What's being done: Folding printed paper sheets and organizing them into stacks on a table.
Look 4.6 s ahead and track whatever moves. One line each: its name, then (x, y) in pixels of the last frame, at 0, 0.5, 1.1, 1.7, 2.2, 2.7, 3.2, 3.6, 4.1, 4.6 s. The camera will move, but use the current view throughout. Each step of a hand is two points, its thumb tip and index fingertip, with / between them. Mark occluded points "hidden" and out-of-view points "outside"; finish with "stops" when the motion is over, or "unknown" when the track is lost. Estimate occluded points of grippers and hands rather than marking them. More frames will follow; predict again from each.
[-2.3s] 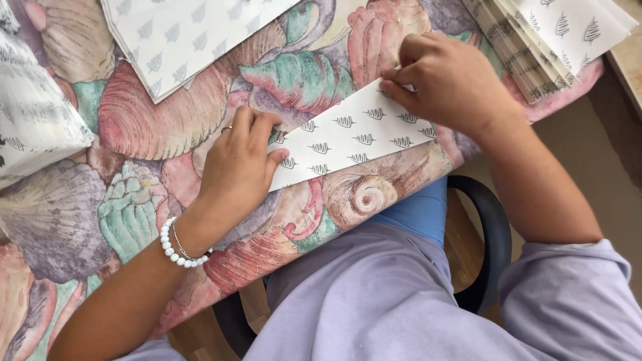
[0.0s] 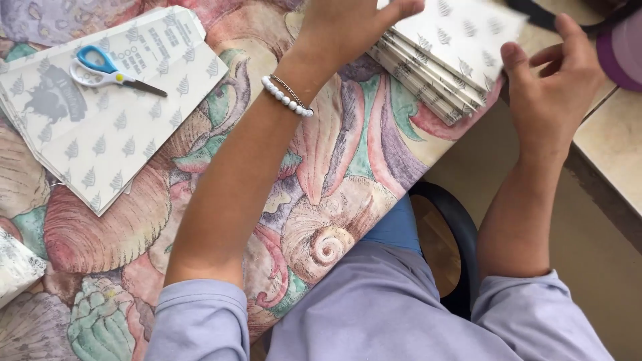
folded leaf-print paper sheet: hidden (434, 35) (378, 46) stops
printed white paper sheets: (125, 105) (125, 105) (125, 105) (125, 105) (111, 107) (109, 102) (106, 106) stops
right hand: (506, 38)/(560, 16) (417, 77)/outside (299, 79)/(302, 1) (111, 178)/(119, 172) (140, 136)/(117, 154) (106, 167)/(105, 165) (101, 160)/(65, 152) (108, 150)/(52, 119) (112, 138)/(49, 103) (114, 160)/(58, 136)

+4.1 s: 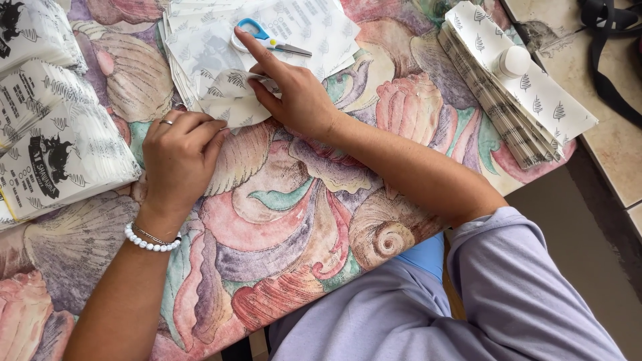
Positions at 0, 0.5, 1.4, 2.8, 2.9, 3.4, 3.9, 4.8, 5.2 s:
printed white paper sheets: (256, 55) (257, 59) (257, 66) (241, 92) (242, 91) (245, 91) (247, 85) (250, 124) (267, 113)
left hand: (228, 127)/(223, 125) (231, 121)/(221, 115) (206, 110)/(190, 99) (154, 90)/(174, 86) (156, 88)/(168, 85) (176, 99)/(165, 87) (168, 97)/(167, 87) (163, 68)/(187, 81) (215, 94)/(201, 88)
right hand: (254, 83)/(243, 33) (243, 102)/(225, 63) (241, 103)/(224, 67) (245, 96)/(250, 102) (248, 88)/(245, 86) (245, 103)/(257, 98) (250, 122)/(243, 70) (277, 98)/(268, 72) (288, 84)/(279, 69)

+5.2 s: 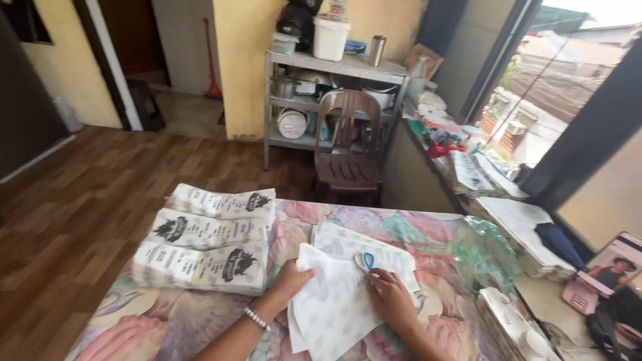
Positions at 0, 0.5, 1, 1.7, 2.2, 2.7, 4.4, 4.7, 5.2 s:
printed white paper sheets: (341, 299) (345, 300) (346, 276) (299, 320) (338, 309) (371, 337) (356, 341) stops
blue and white scissors: (367, 265) (371, 262) (423, 228) (357, 260) (367, 266) stops
left hand: (320, 271)/(310, 265) (321, 279)/(310, 265) (316, 257)/(314, 241) (277, 309)/(282, 283) (294, 286)/(296, 278) (328, 310)/(325, 312) (321, 318)/(315, 321) (322, 319)/(322, 309) (322, 321)/(314, 321)
right hand: (368, 286)/(365, 275) (376, 277)/(372, 257) (422, 239)/(423, 221) (356, 284)/(353, 264) (381, 311)/(386, 278) (437, 338)/(455, 294) outside outside outside

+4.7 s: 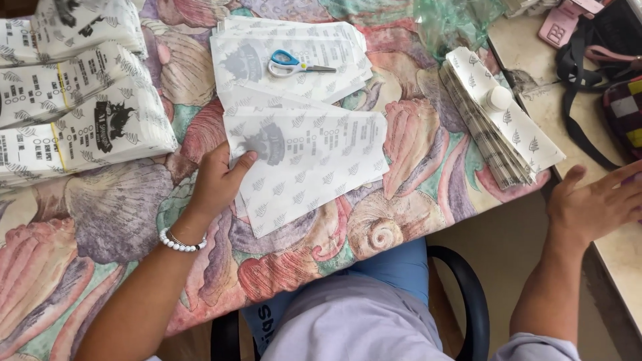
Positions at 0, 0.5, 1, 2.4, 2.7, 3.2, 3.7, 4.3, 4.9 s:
printed white paper sheets: (303, 160) (307, 160) (315, 162) (328, 184) (329, 175) (326, 181) (324, 176) (331, 191) (314, 186)
left hand: (255, 154)/(255, 142) (258, 156)/(250, 157) (263, 156)/(262, 139) (255, 212)/(260, 201) (255, 209)/(261, 198) (245, 210)/(255, 199) (242, 210)/(252, 201) (253, 213)/(263, 202) (252, 214)/(261, 219)

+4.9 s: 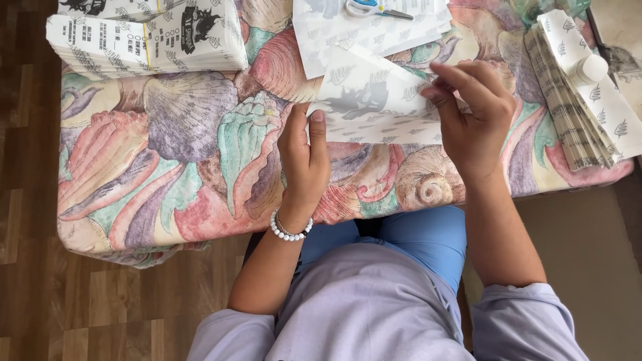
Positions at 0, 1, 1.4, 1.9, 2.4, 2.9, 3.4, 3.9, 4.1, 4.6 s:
printed white paper sheets: (381, 100) (389, 142) (361, 118) (380, 133) (367, 127) (392, 175) (387, 158) (390, 148) (393, 159) (397, 212)
left hand: (316, 114)/(320, 126) (320, 154)/(324, 160) (284, 136)/(289, 131) (297, 138)/(305, 138) (299, 140)/(304, 137) (319, 145)/(297, 110) (342, 107)/(343, 105) (341, 101)/(339, 103) (347, 108)/(341, 116) (337, 158)/(335, 163)
right hand: (428, 79)/(431, 70) (438, 108)/(441, 107) (437, 148)/(448, 101) (445, 143)/(469, 126) (421, 102)/(424, 95) (415, 113)/(413, 112) (396, 104)/(390, 102) (397, 100)/(391, 105) (413, 110)/(406, 121) (428, 168)/(418, 170)

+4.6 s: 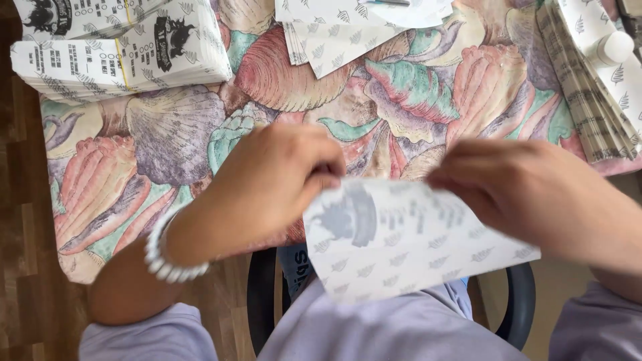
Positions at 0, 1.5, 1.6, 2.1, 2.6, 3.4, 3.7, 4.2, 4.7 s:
printed white paper sheets: (406, 236) (389, 181) (389, 182) (388, 185) (389, 182) (392, 184) stops
left hand: (337, 178)/(335, 184) (319, 122)/(324, 125) (319, 121)/(324, 125) (322, 124)/(324, 132) (327, 128)/(328, 131) (327, 146)/(348, 130) (339, 152)/(352, 129) (340, 154)/(358, 124) (342, 157)/(365, 127)
right hand: (438, 185)/(427, 186) (403, 120)/(388, 121) (405, 120)/(391, 123) (400, 131)/(380, 128) (401, 137)/(370, 132) (399, 136)/(368, 130) (410, 131)/(381, 127) (440, 130)/(425, 129) (439, 135)/(413, 131)

